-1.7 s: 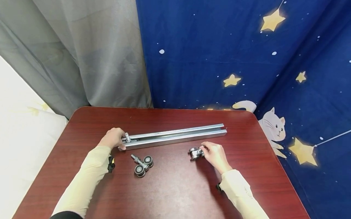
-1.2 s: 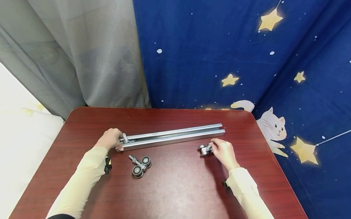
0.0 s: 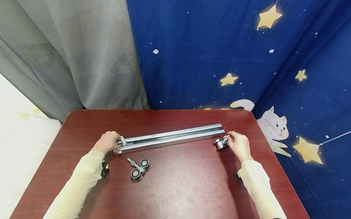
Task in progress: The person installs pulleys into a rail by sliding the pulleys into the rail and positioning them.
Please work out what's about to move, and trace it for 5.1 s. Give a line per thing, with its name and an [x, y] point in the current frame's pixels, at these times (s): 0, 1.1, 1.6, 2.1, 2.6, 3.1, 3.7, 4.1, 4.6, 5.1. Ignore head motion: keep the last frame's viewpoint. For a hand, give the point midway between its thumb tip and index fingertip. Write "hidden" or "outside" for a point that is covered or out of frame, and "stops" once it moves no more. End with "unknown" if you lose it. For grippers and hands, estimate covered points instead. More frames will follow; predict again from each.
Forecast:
metal four-wheel pulley with bolt: [222, 143] [231, 137] [232, 133] [228, 130] [226, 127] [224, 128] [220, 128] [216, 128] [211, 129] [213, 128]
right hand: [225, 135] [235, 129] [235, 125] [232, 121] [228, 120] [225, 121] [220, 122] [216, 123] [212, 124] [213, 123]

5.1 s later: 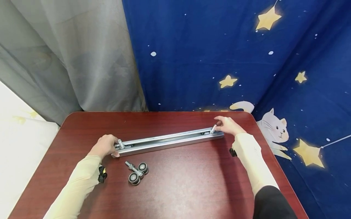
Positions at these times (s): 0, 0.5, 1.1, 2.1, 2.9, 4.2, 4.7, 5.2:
metal four-wheel pulley with bolt: [212, 131] [212, 131] [212, 131] [212, 131] hidden [209, 131] [198, 134] [192, 136]
left hand: [116, 151] [114, 152] [113, 147] [184, 118] [215, 129] [207, 129] [196, 131] [188, 133]
right hand: [212, 126] [213, 134] stops

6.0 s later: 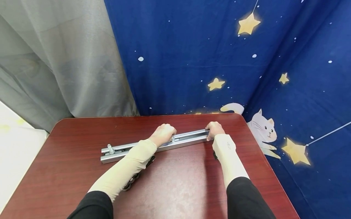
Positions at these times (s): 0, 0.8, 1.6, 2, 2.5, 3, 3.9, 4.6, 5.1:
metal four-wheel pulley with bolt: [173, 140] [166, 141] [164, 142] stops
left hand: [167, 137] [159, 139] [157, 139] [157, 138] [149, 129] [111, 134] [108, 154] stops

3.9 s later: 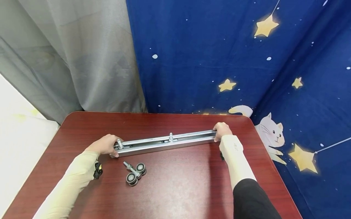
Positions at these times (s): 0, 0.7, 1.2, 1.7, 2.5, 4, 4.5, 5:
right hand: [211, 135] [211, 136] [206, 134] [183, 136] [142, 150] [123, 166] stops

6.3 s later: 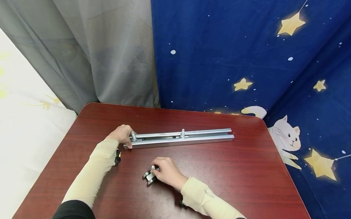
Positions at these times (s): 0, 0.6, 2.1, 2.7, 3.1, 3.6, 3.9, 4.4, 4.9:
metal four-wheel pulley with bolt: [151, 176] [151, 174] [169, 164] [168, 164] [171, 162] [189, 157] [201, 153] [222, 149] [235, 147]
right hand: [148, 170] [149, 170] [168, 160] [168, 160] [172, 159] [190, 151] [204, 147] [226, 142] [240, 139]

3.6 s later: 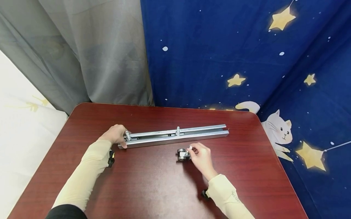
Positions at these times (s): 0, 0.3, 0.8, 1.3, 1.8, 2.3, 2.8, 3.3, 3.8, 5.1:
metal four-wheel pulley with bolt: [184, 155] [196, 151] [217, 146] [230, 143] [236, 140] [236, 132] [232, 128] [229, 128] [227, 128] [220, 129]
right hand: [186, 149] [199, 144] [221, 138] [235, 135] [241, 132] [242, 125] [236, 120] [232, 121] [229, 122] [222, 124]

